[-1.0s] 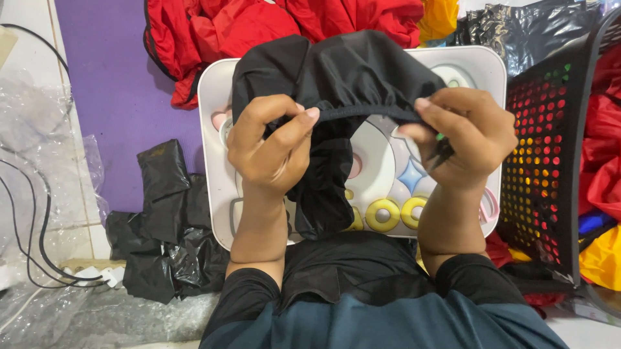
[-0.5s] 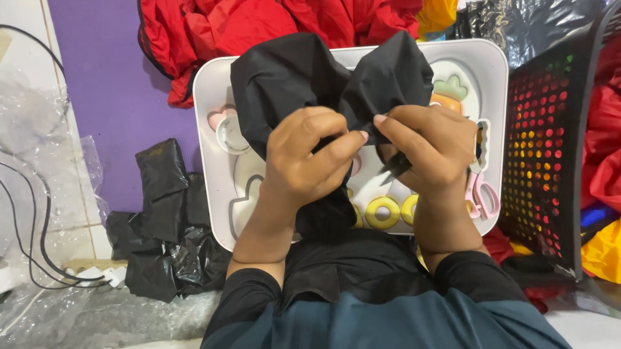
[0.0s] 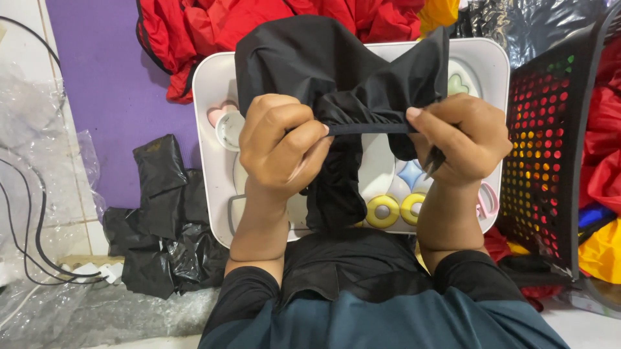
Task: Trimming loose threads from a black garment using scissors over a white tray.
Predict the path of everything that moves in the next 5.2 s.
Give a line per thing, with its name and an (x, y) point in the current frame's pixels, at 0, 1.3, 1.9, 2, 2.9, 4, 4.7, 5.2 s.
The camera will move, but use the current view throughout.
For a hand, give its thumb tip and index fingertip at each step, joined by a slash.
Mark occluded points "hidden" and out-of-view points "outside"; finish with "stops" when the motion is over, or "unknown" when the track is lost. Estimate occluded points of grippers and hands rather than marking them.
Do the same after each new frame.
black garment with elastic hem: (335, 92) (339, 105) (336, 102) (336, 103) (350, 100) (341, 108) (338, 106) (334, 99)
small black thread snips: (434, 160) (507, 124) (475, 120) (481, 123) (446, 163) (452, 143) (440, 119) (369, 136)
left hand: (327, 123)/(323, 130) (303, 124)/(305, 125) (316, 129)/(317, 117) (318, 131)/(319, 118) (312, 125)/(316, 125) (348, 139)/(346, 128) (339, 128)/(336, 121) (334, 124)/(333, 123)
right hand: (403, 112)/(414, 116) (473, 95)/(470, 98) (433, 94)/(434, 92) (438, 96)/(439, 91) (429, 104)/(438, 119) (424, 106)/(431, 102) (416, 124)/(444, 94) (363, 145)/(375, 118)

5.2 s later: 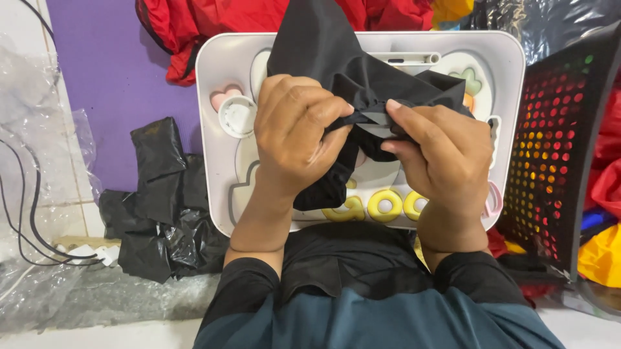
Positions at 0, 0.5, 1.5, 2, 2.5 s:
black garment with elastic hem: (349, 82) (345, 80) (356, 82) (364, 85) (369, 75)
small black thread snips: (383, 125) (380, 123) (386, 126) (400, 150) (438, 134)
left hand: (346, 111)/(347, 109) (346, 112)/(346, 111) (351, 118)/(351, 116) (366, 140)/(369, 127) (410, 146)/(396, 121)
right hand: (376, 134)/(392, 106) (376, 130)/(385, 111) (379, 133)/(392, 110) (389, 133)/(393, 119) (404, 121)/(409, 119)

